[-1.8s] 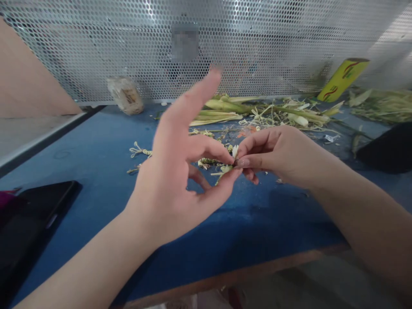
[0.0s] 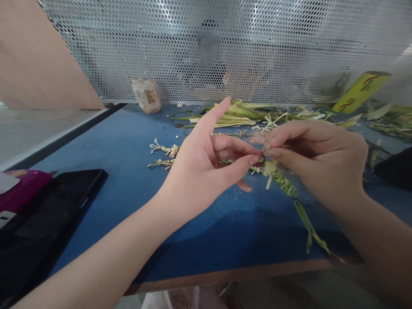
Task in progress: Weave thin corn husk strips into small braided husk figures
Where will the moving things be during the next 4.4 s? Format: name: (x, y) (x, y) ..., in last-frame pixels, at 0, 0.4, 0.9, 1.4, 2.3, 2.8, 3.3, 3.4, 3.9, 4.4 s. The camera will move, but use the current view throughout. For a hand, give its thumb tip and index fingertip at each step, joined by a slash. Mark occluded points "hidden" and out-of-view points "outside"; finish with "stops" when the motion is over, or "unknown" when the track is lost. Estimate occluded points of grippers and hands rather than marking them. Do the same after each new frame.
green braided corn husk figure: (285, 186) (276, 186) (272, 187) (273, 188) (268, 184) (265, 183) (268, 185) (275, 183) (266, 186) (251, 182)
left hand: (258, 160)/(232, 99) (252, 160)/(228, 95) (261, 155)/(217, 95) (260, 160)/(220, 105) (263, 158)/(222, 101) (261, 161)/(224, 100) (261, 155)/(219, 93) (266, 157)/(217, 92) (261, 158)/(221, 93) (255, 153)/(225, 94)
right hand: (264, 150)/(273, 150) (262, 150)/(270, 151) (262, 153)/(265, 152) (259, 157)/(266, 158) (256, 160)/(261, 155) (255, 160)/(259, 156) (261, 156)/(265, 154) (262, 155)/(266, 153) (258, 158)/(263, 155) (253, 162)/(258, 158)

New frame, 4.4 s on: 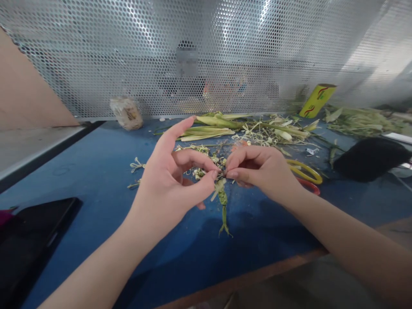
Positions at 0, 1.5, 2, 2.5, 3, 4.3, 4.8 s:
green braided corn husk figure: (223, 197) (226, 196) (223, 188) (226, 183) (229, 184) (227, 190) (227, 184)
left hand: (222, 171)/(194, 120) (220, 170)/(202, 126) (216, 165)/(199, 126) (222, 187)/(230, 126) (229, 190)/(251, 147) (222, 183)/(221, 169) (218, 163)/(201, 131)
right hand: (225, 178)/(230, 173) (236, 163)/(238, 172) (225, 169)/(225, 174) (228, 169)/(228, 176) (226, 168)/(231, 178) (228, 166)/(229, 173) (228, 162)/(227, 167)

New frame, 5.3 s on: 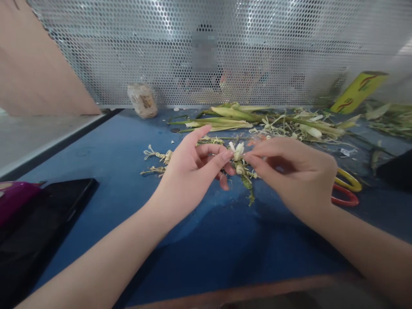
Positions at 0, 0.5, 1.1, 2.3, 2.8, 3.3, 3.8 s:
green braided corn husk figure: (245, 176) (239, 180) (240, 184) (247, 176) (251, 181) (251, 182) (248, 178)
left hand: (233, 154)/(215, 125) (235, 154)/(215, 121) (233, 153)/(216, 124) (239, 161)/(214, 100) (242, 176)/(235, 80) (251, 178)/(253, 85) (244, 173)/(224, 86)
right hand: (252, 157)/(251, 163) (243, 182)/(236, 188) (242, 183)/(232, 184) (253, 147)/(251, 149) (251, 158)/(255, 143) (252, 162)/(257, 144) (255, 164)/(252, 137)

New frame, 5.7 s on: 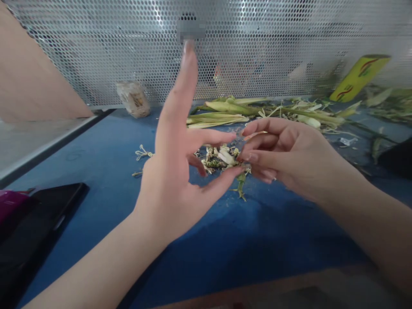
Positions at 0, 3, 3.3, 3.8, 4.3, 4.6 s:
green braided corn husk figure: (240, 174) (235, 187) (238, 183) (235, 178) (232, 176) (237, 176)
left hand: (237, 171)/(198, 76) (263, 197)/(218, 107) (239, 175)/(222, 106) (236, 170)/(220, 110) (232, 169)/(208, 102) unknown
right hand: (245, 157)/(246, 136) (255, 178)/(281, 138) (253, 153)/(280, 129) (253, 149)/(272, 130) (252, 150)/(272, 131) (250, 154)/(272, 130)

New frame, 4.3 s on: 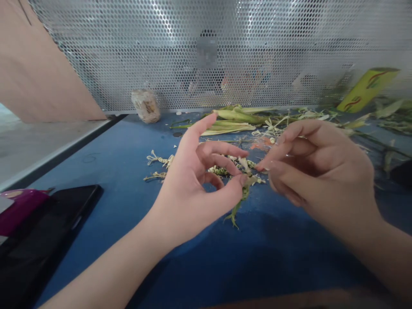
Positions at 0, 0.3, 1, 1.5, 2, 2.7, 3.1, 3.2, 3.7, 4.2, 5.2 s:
green braided corn husk figure: (245, 187) (252, 188) (253, 193) (249, 172) (229, 179) (232, 194) (234, 196) (235, 197) (239, 192) (237, 193) (247, 205)
right hand: (266, 163)/(285, 146) (264, 166)/(285, 145) (266, 162)/(281, 143) (267, 157)/(283, 140) (260, 155)/(257, 149) (254, 186)/(240, 180) (251, 182)/(244, 181) (253, 181)/(245, 182) (251, 172)/(252, 175) (251, 169)/(251, 171) (264, 181)/(258, 189)

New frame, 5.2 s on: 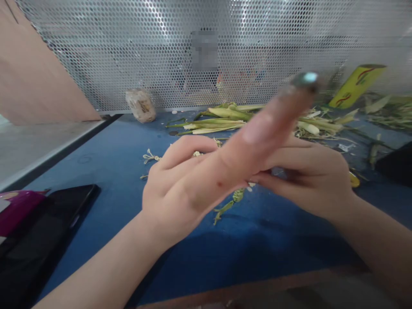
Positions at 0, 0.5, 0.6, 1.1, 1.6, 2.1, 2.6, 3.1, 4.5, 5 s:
green braided corn husk figure: (237, 196) (234, 173) (233, 172) (236, 182) (242, 177) (232, 185) (229, 171) (227, 174) (240, 185) (235, 186)
right hand: (252, 173)/(247, 181) (253, 162)/(251, 169) (251, 162)/(249, 169) (245, 160)/(246, 165) (246, 163)/(247, 166) (245, 164)/(241, 160) (241, 168)/(237, 153) (237, 169)/(234, 168) (243, 166)/(245, 136) (250, 168)/(250, 138)

